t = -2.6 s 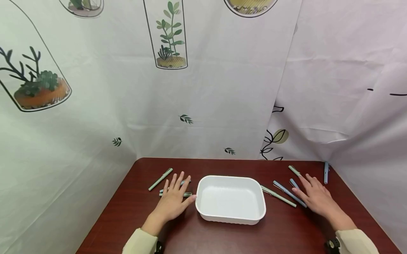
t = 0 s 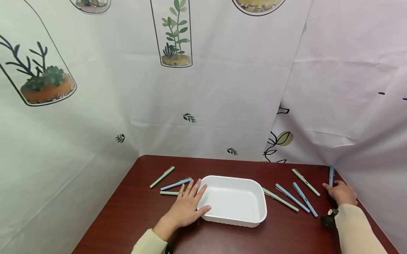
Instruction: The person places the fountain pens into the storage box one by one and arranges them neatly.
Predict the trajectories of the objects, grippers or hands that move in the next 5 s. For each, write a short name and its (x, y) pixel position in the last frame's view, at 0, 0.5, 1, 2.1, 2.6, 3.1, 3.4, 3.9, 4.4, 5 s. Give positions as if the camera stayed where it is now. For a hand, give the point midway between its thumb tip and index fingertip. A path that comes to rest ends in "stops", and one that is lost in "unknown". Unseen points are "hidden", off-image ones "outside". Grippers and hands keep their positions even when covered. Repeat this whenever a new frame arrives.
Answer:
blue fountain pen: (331, 177) hidden hidden (294, 180) (274, 185) (267, 185) (269, 188) (263, 190) (254, 190) (245, 190)

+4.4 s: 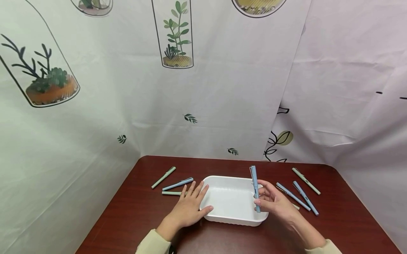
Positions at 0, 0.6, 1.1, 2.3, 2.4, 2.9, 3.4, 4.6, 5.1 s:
blue fountain pen: (256, 188) (246, 189) (241, 189) (228, 192) (228, 192) (223, 193) (217, 196) (212, 198) (212, 198)
right hand: (253, 194) (244, 192) (238, 193) (225, 197) (225, 197) (220, 197) (213, 201) stops

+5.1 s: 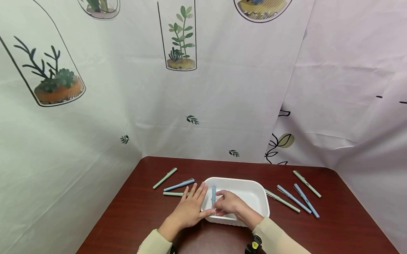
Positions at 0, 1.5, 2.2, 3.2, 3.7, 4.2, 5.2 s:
right hand: (212, 204) (242, 190) (258, 188) (281, 186) (292, 186) (301, 185) (313, 183)

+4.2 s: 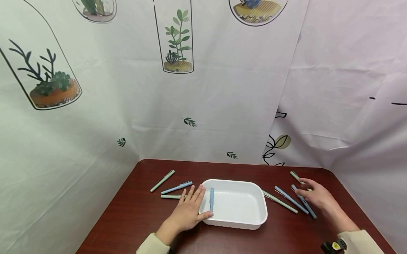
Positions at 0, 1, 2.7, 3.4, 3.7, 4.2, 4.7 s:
right hand: (298, 186) (309, 184) (306, 187) (306, 187) (310, 184) (311, 185) (305, 182)

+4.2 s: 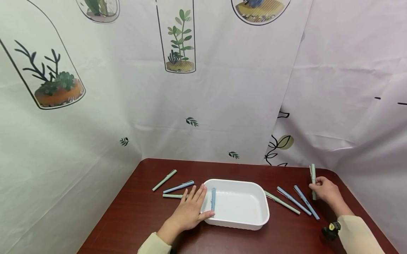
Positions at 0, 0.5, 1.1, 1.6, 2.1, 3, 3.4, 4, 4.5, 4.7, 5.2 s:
green fountain pen: (314, 182) (308, 180) (300, 183) (288, 186) (276, 189) (257, 191) (250, 193) (242, 195) (238, 196) (236, 196) (230, 197)
right hand: (314, 186) (308, 183) (300, 186) (287, 188) (274, 191) (254, 193) (247, 193) (239, 196) (235, 197) (233, 198) (227, 199)

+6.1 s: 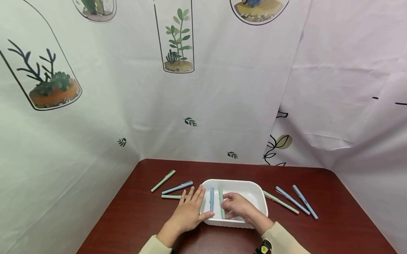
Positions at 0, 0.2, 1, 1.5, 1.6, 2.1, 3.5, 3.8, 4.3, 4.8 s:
right hand: (219, 205) (218, 206) (214, 207) (214, 206) (214, 206) (215, 206) (247, 189) (258, 186) (273, 181) (290, 177)

